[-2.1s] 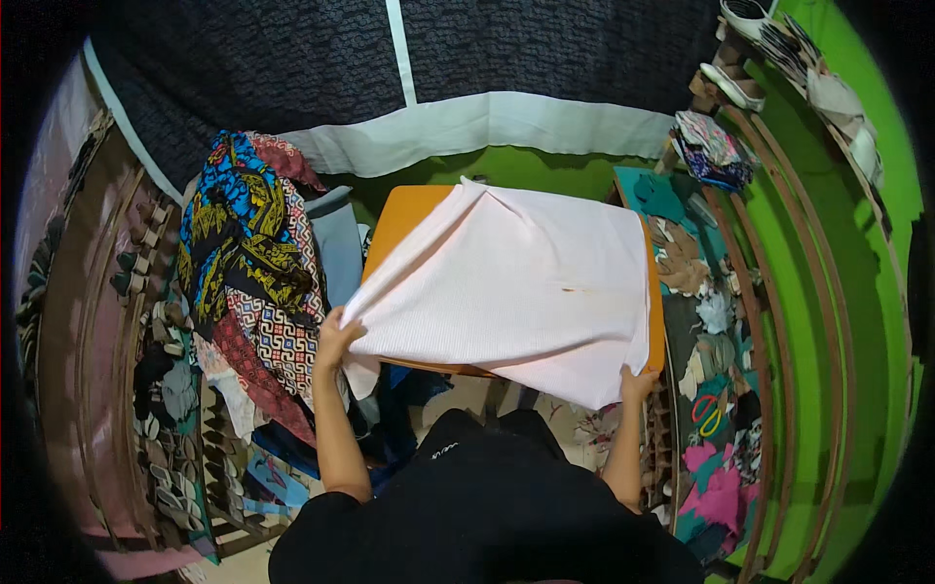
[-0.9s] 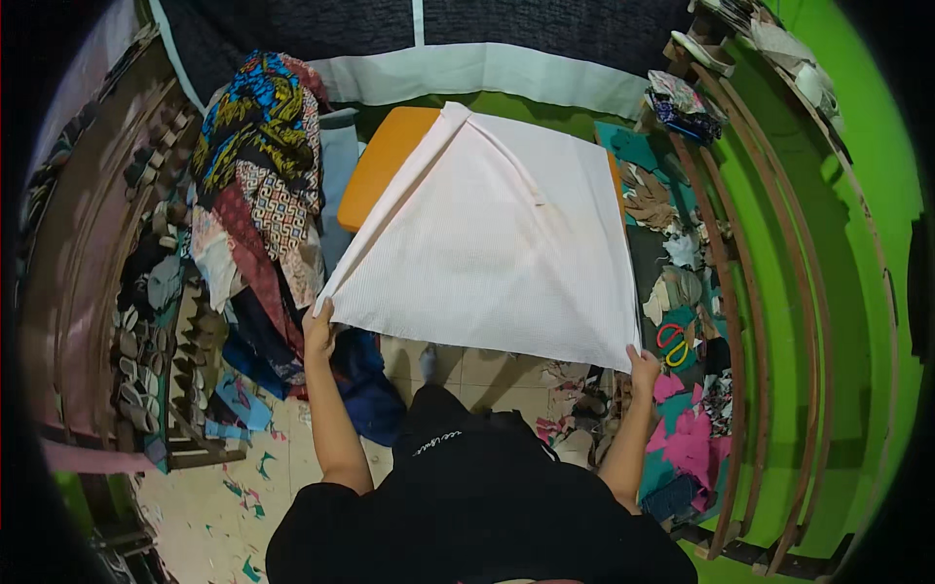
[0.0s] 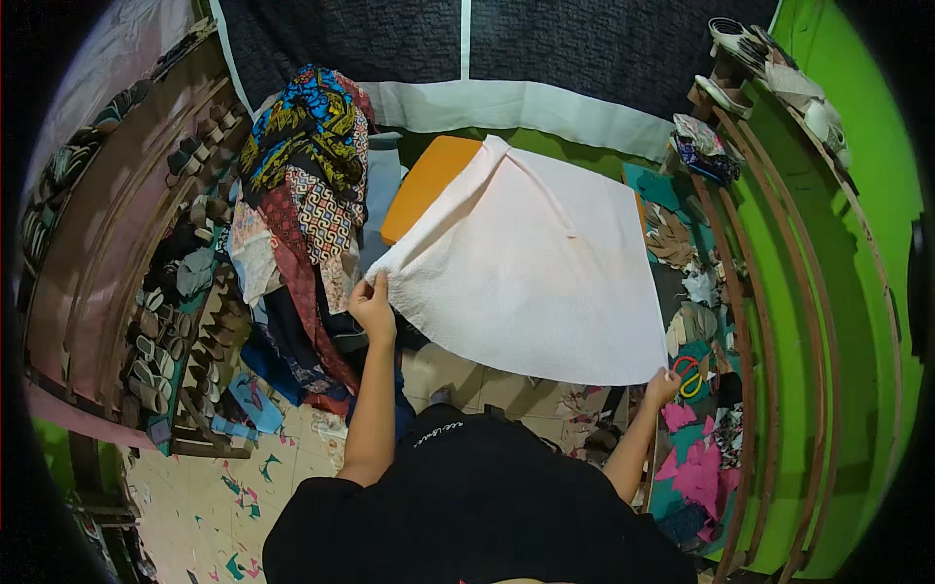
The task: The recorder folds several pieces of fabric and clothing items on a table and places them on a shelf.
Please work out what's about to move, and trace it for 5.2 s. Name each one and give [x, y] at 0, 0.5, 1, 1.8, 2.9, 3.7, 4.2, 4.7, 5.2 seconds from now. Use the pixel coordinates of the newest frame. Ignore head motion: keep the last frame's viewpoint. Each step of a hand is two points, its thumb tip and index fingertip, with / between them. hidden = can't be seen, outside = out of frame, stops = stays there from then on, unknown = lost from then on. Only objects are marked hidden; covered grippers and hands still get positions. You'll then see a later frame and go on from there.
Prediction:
pale pink striped fabric: [533, 266] [527, 250] [513, 223] [510, 203] [505, 171] [522, 150] [532, 113] [572, 75] [541, 134]
left hand: [379, 272]/[382, 283] [448, 278]/[448, 273] [472, 289]/[477, 281] [449, 274]/[465, 276] [464, 265]/[455, 251] [465, 178]/[464, 175] [486, 95]/[489, 95] [519, 33]/[522, 32] [474, 115]/[479, 111]
right hand: [663, 364]/[667, 371] [576, 294]/[580, 289] [484, 289]/[485, 279] [467, 270]/[463, 261] [461, 192]/[459, 187] [581, 123]/[583, 127] [596, 107]/[594, 111] [654, 83]/[654, 89] [616, 170]/[614, 171]

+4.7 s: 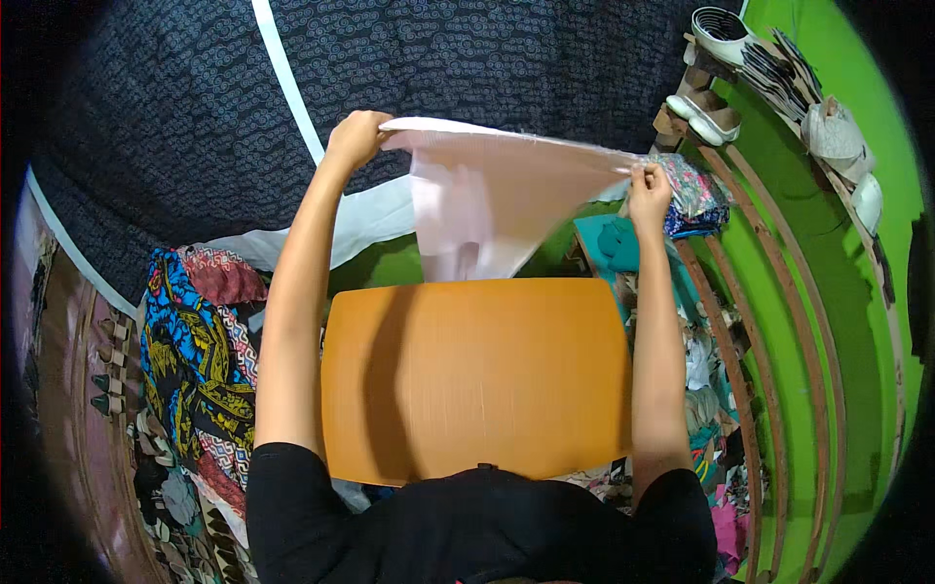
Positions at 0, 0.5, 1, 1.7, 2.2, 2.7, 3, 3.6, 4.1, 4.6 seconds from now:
pale pink striped fabric: [494, 187] [471, 311] [479, 209] [484, 400] [481, 463] [455, 566] [463, 580] outside outside [470, 439]
left hand: [385, 130]/[391, 124] [365, 308]/[370, 298] [373, 157]/[381, 147] [390, 477]/[395, 470] [399, 542]/[401, 534] outside outside outside outside [353, 369]/[348, 358]
right hand: [631, 162]/[631, 170] [589, 327]/[587, 327] [618, 173]/[608, 169] [596, 430]/[595, 432] [587, 515]/[591, 516] outside outside outside [672, 570]/[669, 567] [618, 351]/[621, 349]

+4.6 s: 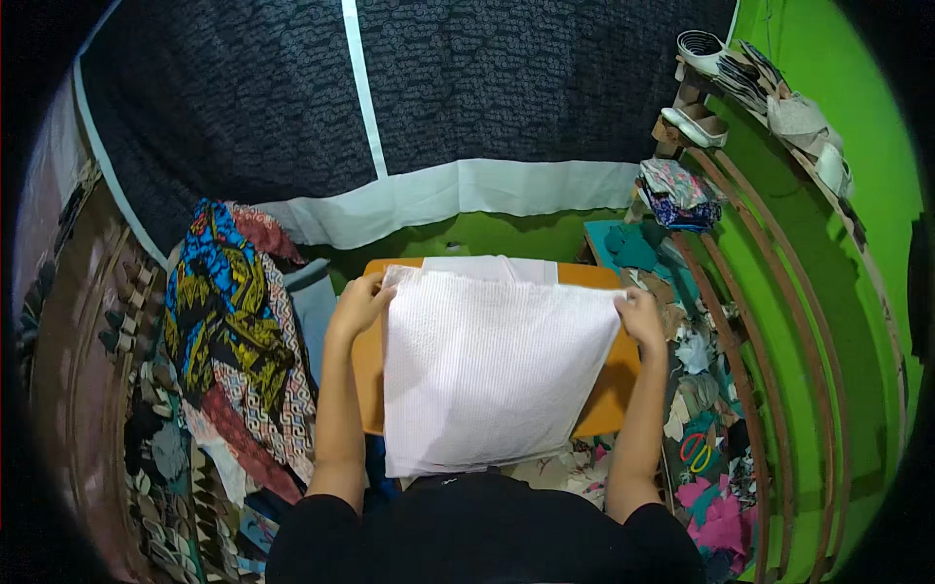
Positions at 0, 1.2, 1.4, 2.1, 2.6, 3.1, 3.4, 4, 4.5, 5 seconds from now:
pale pink striped fabric: [489, 365] [482, 370] [482, 382] [487, 357] [478, 351] [481, 349] [490, 367] [501, 387] [507, 364] [490, 341]
left hand: [392, 288]/[388, 282] [412, 442]/[399, 438] [416, 472]/[403, 469] [409, 411]/[385, 400] [425, 351]/[413, 337] [433, 375]/[435, 371] [415, 372]/[414, 361] [440, 429]/[446, 418] [395, 311]/[395, 296] [438, 334]/[412, 314]
right hand: [622, 296]/[625, 297] [549, 420]/[565, 414] [552, 447]/[563, 441] [568, 422]/[585, 409] [482, 359]/[491, 332] [509, 399]/[506, 386] [558, 394]/[553, 387] [598, 418]/[584, 404] [600, 330]/[581, 305] [526, 328]/[553, 310]

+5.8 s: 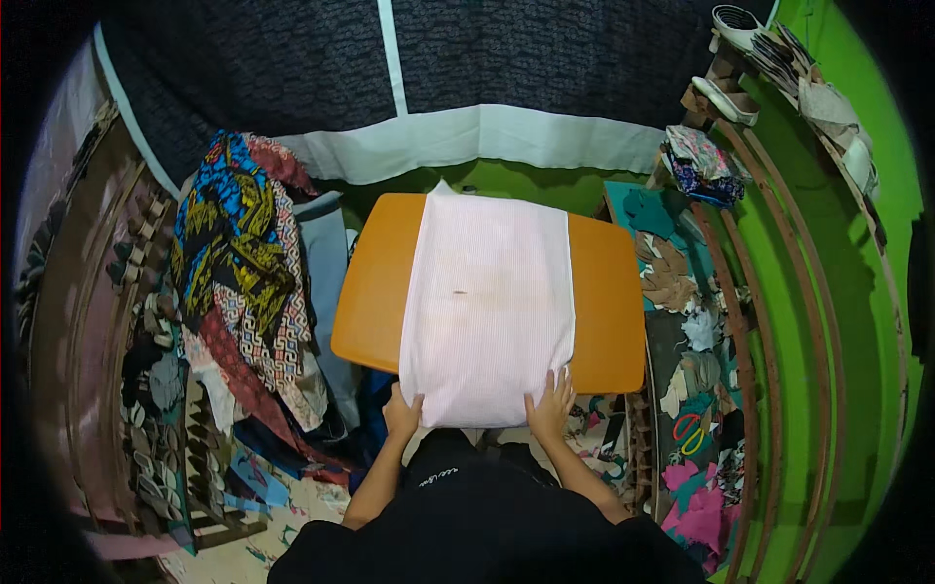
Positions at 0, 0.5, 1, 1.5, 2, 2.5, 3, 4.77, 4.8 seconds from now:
pale pink striped fabric: [488, 311] [480, 304] [481, 307] [483, 314] [479, 347] [469, 381] [457, 395] [481, 285] [482, 286]
left hand: [421, 396]/[402, 384] [410, 374]/[387, 370] [416, 398]/[392, 377] [415, 414]/[403, 404] [411, 450]/[408, 443] [389, 477]/[391, 442] [366, 468]/[354, 421] [442, 283]/[432, 261] [437, 283]/[427, 262]
right hand: [530, 396]/[554, 373] [537, 376]/[560, 355] [562, 407]/[583, 401] [545, 405]/[553, 405] [532, 437]/[539, 430] [537, 463]/[537, 456] [562, 480]/[575, 451] [533, 306]/[553, 289] [539, 307]/[560, 292]

